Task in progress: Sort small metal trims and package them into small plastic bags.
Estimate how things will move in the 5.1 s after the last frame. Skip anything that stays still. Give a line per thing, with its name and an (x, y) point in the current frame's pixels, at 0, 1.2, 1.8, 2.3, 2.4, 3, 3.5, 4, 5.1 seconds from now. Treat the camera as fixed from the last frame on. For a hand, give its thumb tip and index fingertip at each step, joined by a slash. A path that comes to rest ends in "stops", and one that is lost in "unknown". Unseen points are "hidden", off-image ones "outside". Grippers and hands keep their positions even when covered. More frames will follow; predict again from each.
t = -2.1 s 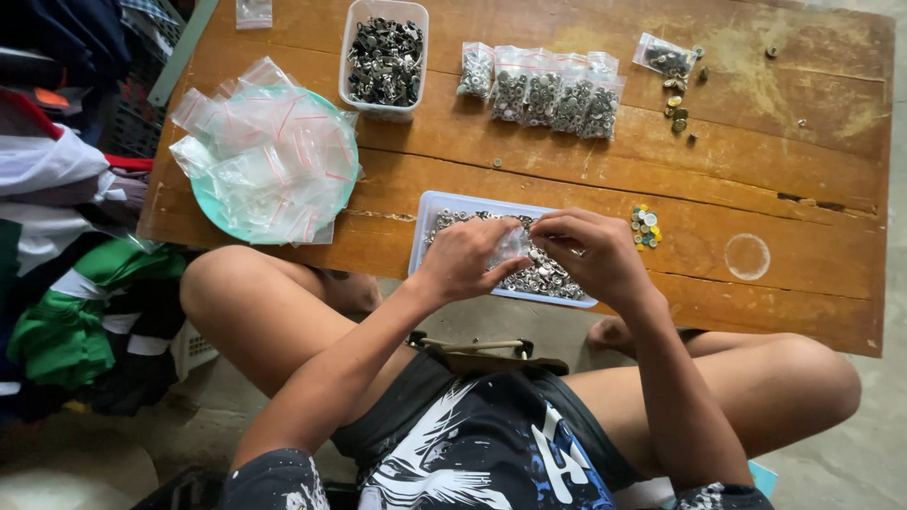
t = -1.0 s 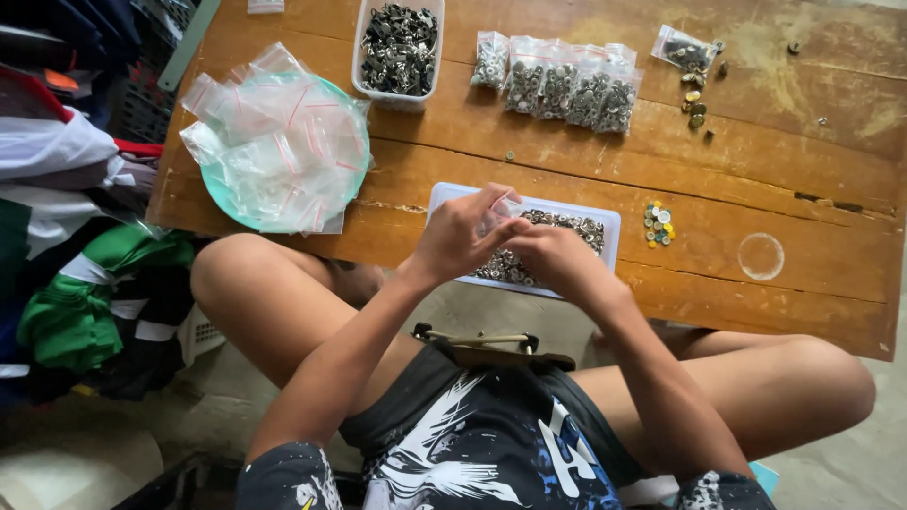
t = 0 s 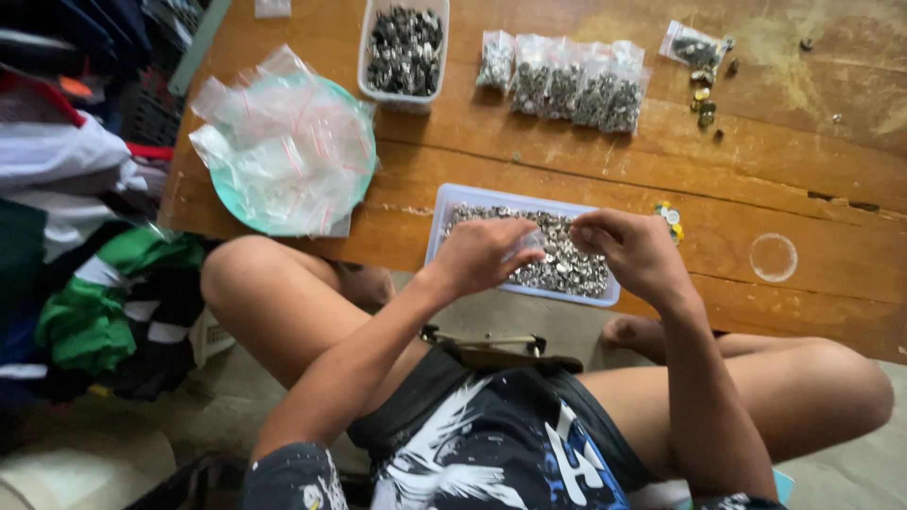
small clear zip bag: (524, 246) (461, 183) (456, 191) (483, 203) (486, 207) (494, 216) (519, 242) (521, 244) (501, 222)
left hand: (538, 253)/(535, 228) (484, 195)/(487, 170) (480, 197)/(481, 176) (509, 213)/(509, 192) (512, 215)/(511, 193) (518, 224)/(514, 201) (541, 254)/(535, 224) (541, 255)/(538, 228) (528, 236)/(514, 208)
right hand: (579, 232)/(569, 223) (495, 247)/(482, 233) (442, 268)/(451, 251) (554, 238)/(538, 234) (563, 236)/(548, 231) (576, 237)/(562, 232) (566, 236)/(548, 224) (556, 238)/(544, 222) (532, 245)/(528, 241)

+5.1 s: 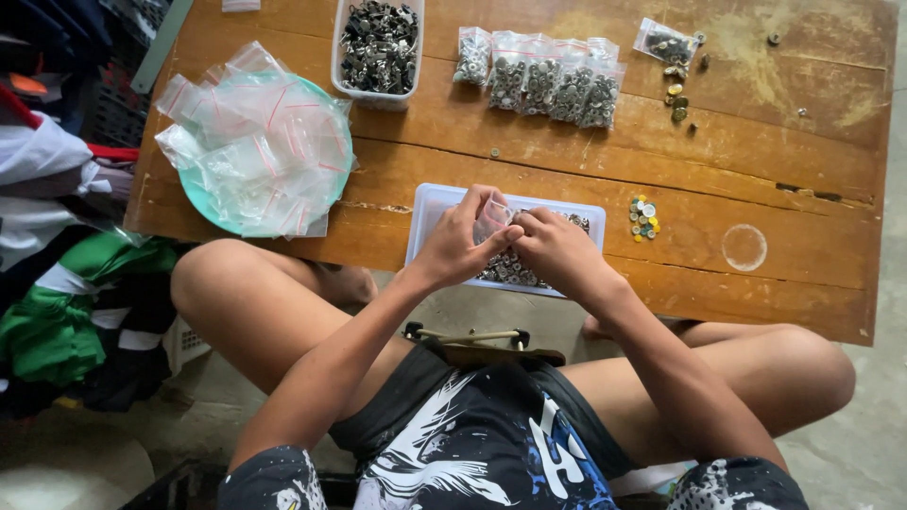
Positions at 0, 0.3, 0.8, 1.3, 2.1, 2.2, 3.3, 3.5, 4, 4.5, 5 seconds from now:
small clear zip bag: (492, 220) (490, 220) (493, 226) (500, 233) (511, 245) (512, 241) (504, 238) (505, 241) (506, 249) (500, 229) (505, 235)
left hand: (520, 233)/(505, 205) (518, 226)/(504, 213) (522, 237)/(491, 219) (526, 250)/(506, 225) (536, 258)/(522, 240) (535, 260)/(521, 244) (521, 258)/(511, 232) (521, 259)/(512, 233) (523, 265)/(512, 242) (521, 250)/(509, 230) (525, 255)/(510, 236)
right hand: (522, 242)/(518, 238) (541, 238)/(528, 235) (544, 239)/(539, 238) (548, 234)/(541, 233) (533, 236)/(523, 230) (536, 234)/(526, 229) (551, 237)/(546, 232) (553, 233)/(548, 232) (525, 238)/(511, 235) (549, 245)/(543, 225) (566, 232)/(556, 230)

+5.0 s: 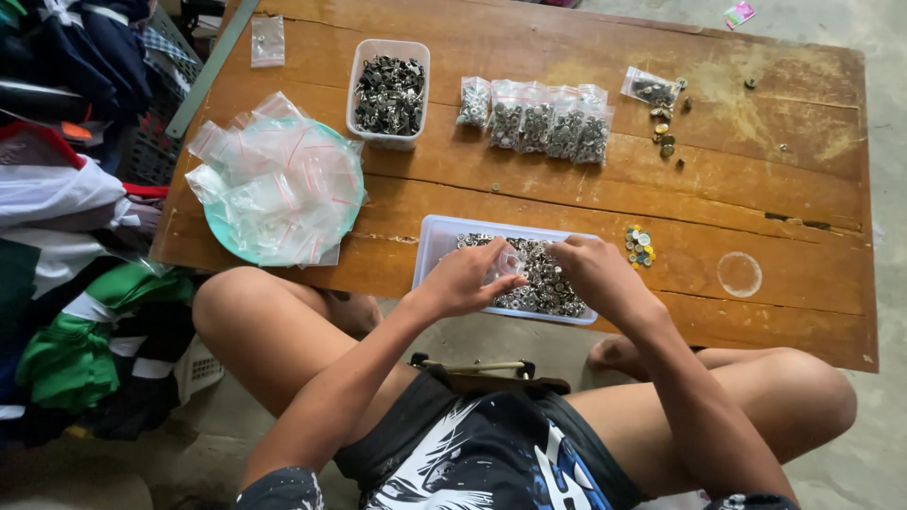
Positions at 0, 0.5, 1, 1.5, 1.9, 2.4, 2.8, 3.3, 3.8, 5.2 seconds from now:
left hand: (524, 282)/(510, 265) (521, 284)/(511, 264) (527, 290)/(516, 279) (535, 295)/(523, 278) (546, 290)/(532, 273) (532, 275)/(519, 258) (540, 305)/(539, 253) (536, 290)/(534, 260) (537, 281)/(526, 248) (524, 259)/(516, 246)
right hand: (564, 261)/(554, 260) (548, 256)/(532, 257) (530, 274)/(516, 271) (540, 268)/(524, 260) (528, 271)/(511, 263) (550, 276)/(541, 263) (559, 264)/(554, 263) (548, 283)/(545, 279) (553, 276)/(550, 278) (544, 273)/(541, 265)

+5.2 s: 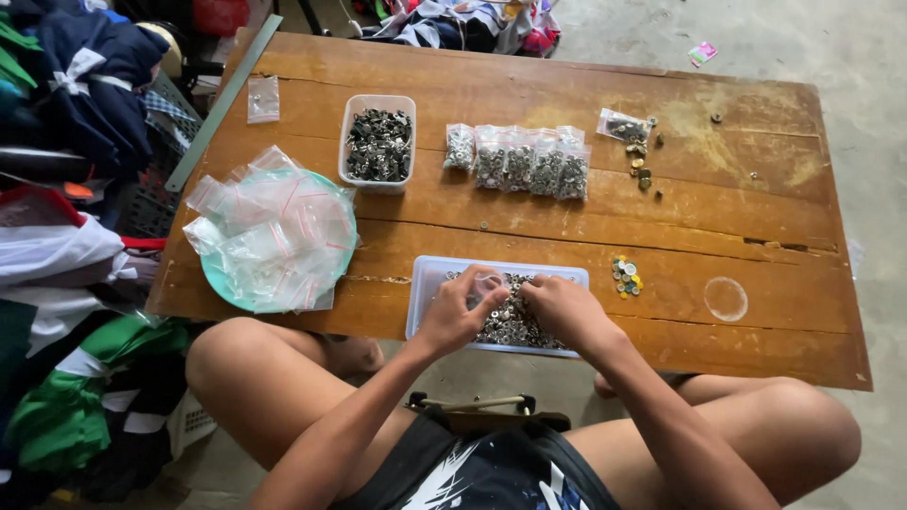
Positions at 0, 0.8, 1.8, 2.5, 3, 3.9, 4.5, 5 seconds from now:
small clear zip bag: (483, 290) (487, 297) (485, 294) (490, 303) (498, 312) (485, 298) stops
left hand: (511, 292)/(503, 280) (508, 298)/(510, 289) (504, 299)/(503, 290) (511, 306)/(512, 293) (516, 326)/(520, 302) (505, 301)/(504, 293) stops
right hand: (534, 304)/(531, 296) (535, 298)/(532, 299) (538, 315)/(535, 313) (524, 306)/(522, 301) (516, 312)/(504, 305) (540, 309)/(530, 305) (542, 301)/(529, 296) (539, 305)/(528, 295)

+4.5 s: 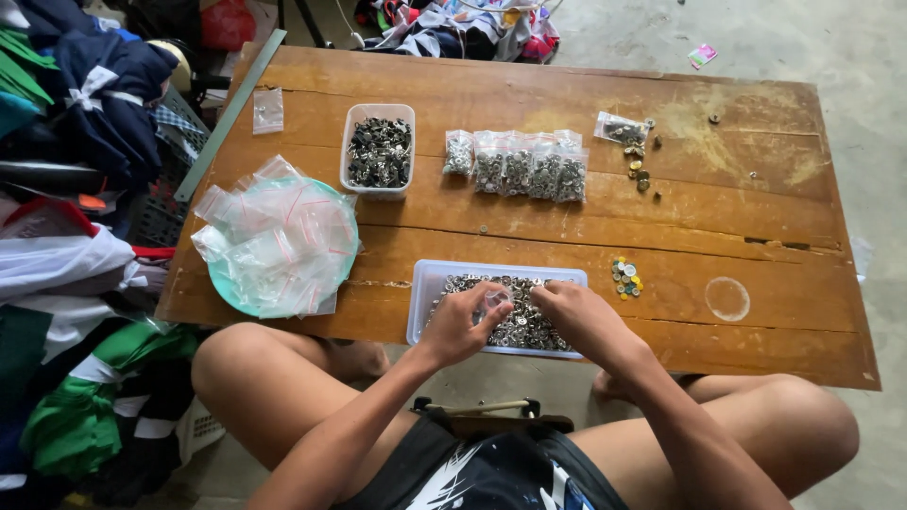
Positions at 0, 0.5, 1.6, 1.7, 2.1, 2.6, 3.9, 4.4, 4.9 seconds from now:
small clear zip bag: (492, 302) (490, 302) (495, 304) (494, 303) (496, 306) (499, 305) (499, 303) (510, 308) (506, 312)
right hand: (547, 305)/(534, 301) (545, 309)/(533, 299) (543, 305)/(538, 305) (540, 306)/(534, 309) (531, 309)/(527, 309) (538, 312)/(525, 309) (544, 297)/(533, 290) (530, 304)/(522, 299) (527, 305)/(521, 303)

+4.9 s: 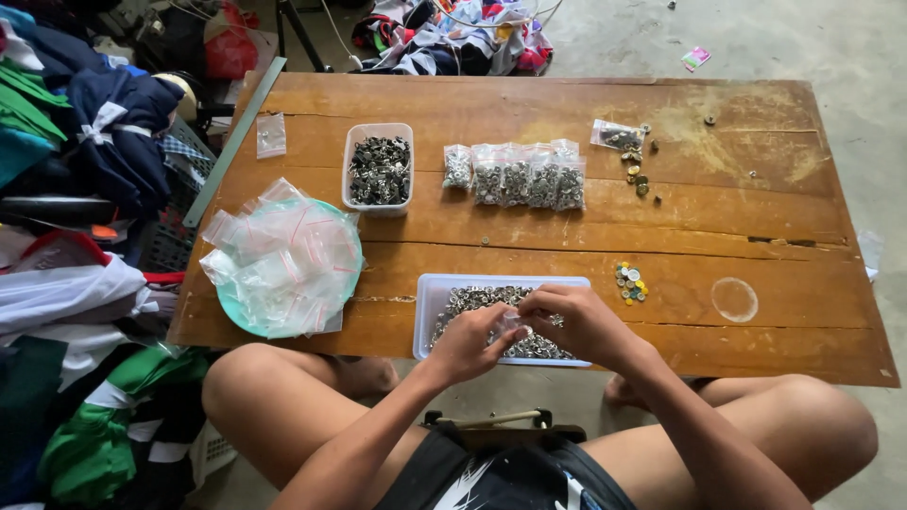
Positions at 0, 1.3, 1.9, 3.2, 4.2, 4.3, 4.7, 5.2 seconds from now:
small clear zip bag: (509, 324) (498, 305) (491, 301) (482, 318) (478, 319) (478, 321) (483, 323) (486, 327)
left hand: (521, 334)/(521, 320) (515, 309)/(512, 296) (516, 338)/(505, 290) (510, 334)/(495, 314) (510, 327)/(492, 314) (510, 328)/(493, 314) (511, 333)/(497, 319) (512, 337)/(501, 319)
right hand: (530, 317)/(523, 315) (542, 332)/(534, 313) (554, 325)/(541, 311) (546, 333)/(537, 320) (542, 330)/(540, 325) stops

